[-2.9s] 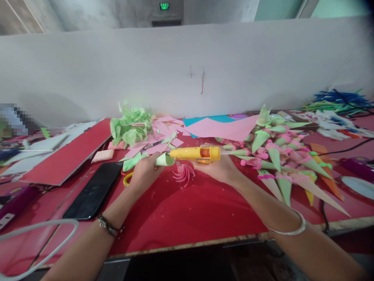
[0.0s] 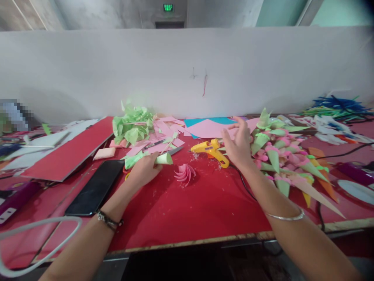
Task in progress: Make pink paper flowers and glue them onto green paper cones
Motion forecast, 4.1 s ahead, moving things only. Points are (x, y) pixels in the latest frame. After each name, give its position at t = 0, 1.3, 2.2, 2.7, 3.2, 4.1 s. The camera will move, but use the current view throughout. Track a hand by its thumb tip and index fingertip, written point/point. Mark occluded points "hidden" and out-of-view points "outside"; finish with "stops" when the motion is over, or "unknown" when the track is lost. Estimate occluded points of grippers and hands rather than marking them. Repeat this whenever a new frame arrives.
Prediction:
light green paper cone: (164, 159) (166, 161) (170, 172) hidden hidden hidden
pink swirled paper flower: (185, 174) (185, 176) (188, 166) (181, 174) (180, 178) (178, 172)
left hand: (159, 165)/(160, 161) (162, 168)/(163, 165) (165, 179)/(166, 171) (188, 190)/(185, 158) (185, 184)/(184, 174) (181, 178)/(182, 160)
right hand: (223, 131)/(231, 119) (187, 166)/(186, 168) (196, 154)/(197, 157) (189, 163)/(190, 166) (187, 168)/(188, 171) (183, 166)/(180, 165)

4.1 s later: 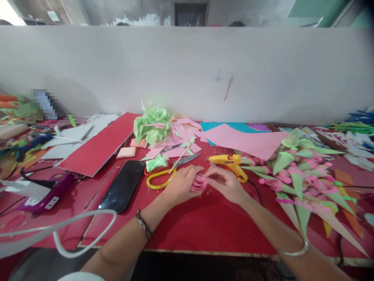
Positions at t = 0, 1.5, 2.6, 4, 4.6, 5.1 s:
pink swirled paper flower: (199, 183) (192, 178) (197, 177) (200, 171) (197, 173) (198, 175)
left hand: (201, 188)/(203, 172) (198, 187)/(198, 164) (195, 189)/(197, 158) (195, 175)/(197, 165) (195, 173)/(195, 171) (195, 170)/(195, 169)
right hand: (206, 180)/(204, 179) (198, 177)/(193, 173) (193, 183)/(193, 175) (199, 176)/(195, 163) (196, 180)/(190, 167) (195, 183)/(191, 167)

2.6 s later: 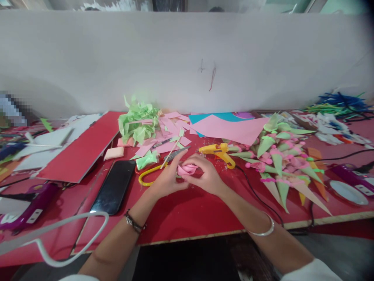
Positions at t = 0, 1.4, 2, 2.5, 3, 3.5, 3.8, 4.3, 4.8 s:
left hand: (187, 181)/(186, 151) (185, 168)/(187, 158) (185, 166)/(185, 164) (185, 163)/(185, 162) (187, 165)/(189, 164) (188, 167)/(188, 167) (189, 168)/(187, 170) (188, 167)/(184, 171) (184, 165)/(184, 169)
right hand: (184, 176)/(183, 168) (189, 168)/(183, 156) (186, 172)/(179, 160) (185, 175)/(180, 160) (187, 172)/(183, 166) (185, 178)/(181, 168) (186, 175)/(184, 170) (185, 178)/(183, 169) (188, 173)/(186, 169)

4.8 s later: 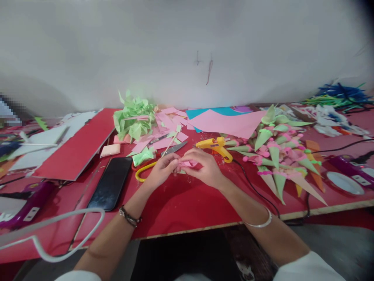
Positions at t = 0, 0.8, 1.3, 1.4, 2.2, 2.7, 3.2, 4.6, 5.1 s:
light green paper cone: (181, 172) (179, 168) (177, 161) (178, 162) (179, 164) (179, 165) (179, 166) (185, 174) (181, 171)
pink swirled paper flower: (187, 164) (193, 155) (193, 155) (192, 156) (193, 160) (189, 160) (188, 162) (182, 153) (183, 153)
left hand: (179, 160)/(180, 164) (181, 174)/(177, 165) (181, 167)/(176, 156) (182, 168)/(177, 156) (184, 171)/(178, 158) (184, 169)/(178, 159) (184, 170)/(178, 163) (191, 180)/(188, 182) (186, 175)/(183, 178)
right hand: (183, 168)/(180, 164) (188, 158)/(187, 154) (191, 154)/(192, 149) (189, 156)/(189, 151) (188, 160)/(190, 160) (193, 159)/(186, 149) (193, 164)/(183, 147) (178, 173)/(171, 166) (187, 163)/(182, 143)

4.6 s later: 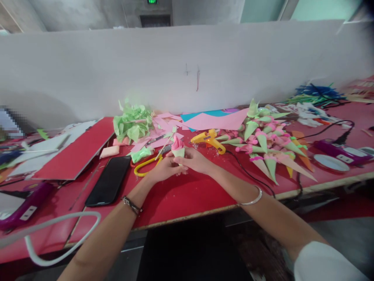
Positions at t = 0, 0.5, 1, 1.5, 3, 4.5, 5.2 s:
pink swirled paper flower: (177, 144) (178, 143) (179, 145) (180, 146) (180, 146) (172, 141) (171, 139)
left hand: (187, 168)/(185, 172) (183, 166)/(180, 170) (183, 166)/(178, 171) (181, 165)/(179, 170) (181, 166)/(178, 170) (184, 163)/(179, 165) (184, 163)/(178, 165)
right hand: (174, 160)/(167, 156) (181, 148)/(175, 131) (183, 146)/(171, 140) (178, 156)/(172, 145) (180, 149)/(173, 147) (180, 153)/(170, 146) (182, 149)/(181, 149)

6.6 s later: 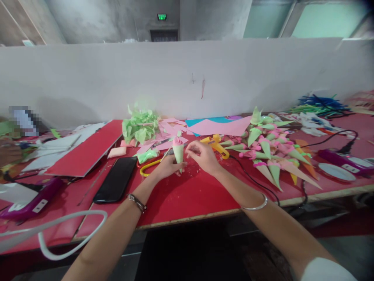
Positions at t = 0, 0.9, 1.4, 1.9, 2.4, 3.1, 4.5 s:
right hand: (186, 151)/(188, 151) (188, 149)/(186, 152) (186, 151)/(187, 155) (182, 158)/(185, 155) (187, 151)/(187, 152) (186, 150)/(185, 152) (189, 148)/(182, 150)

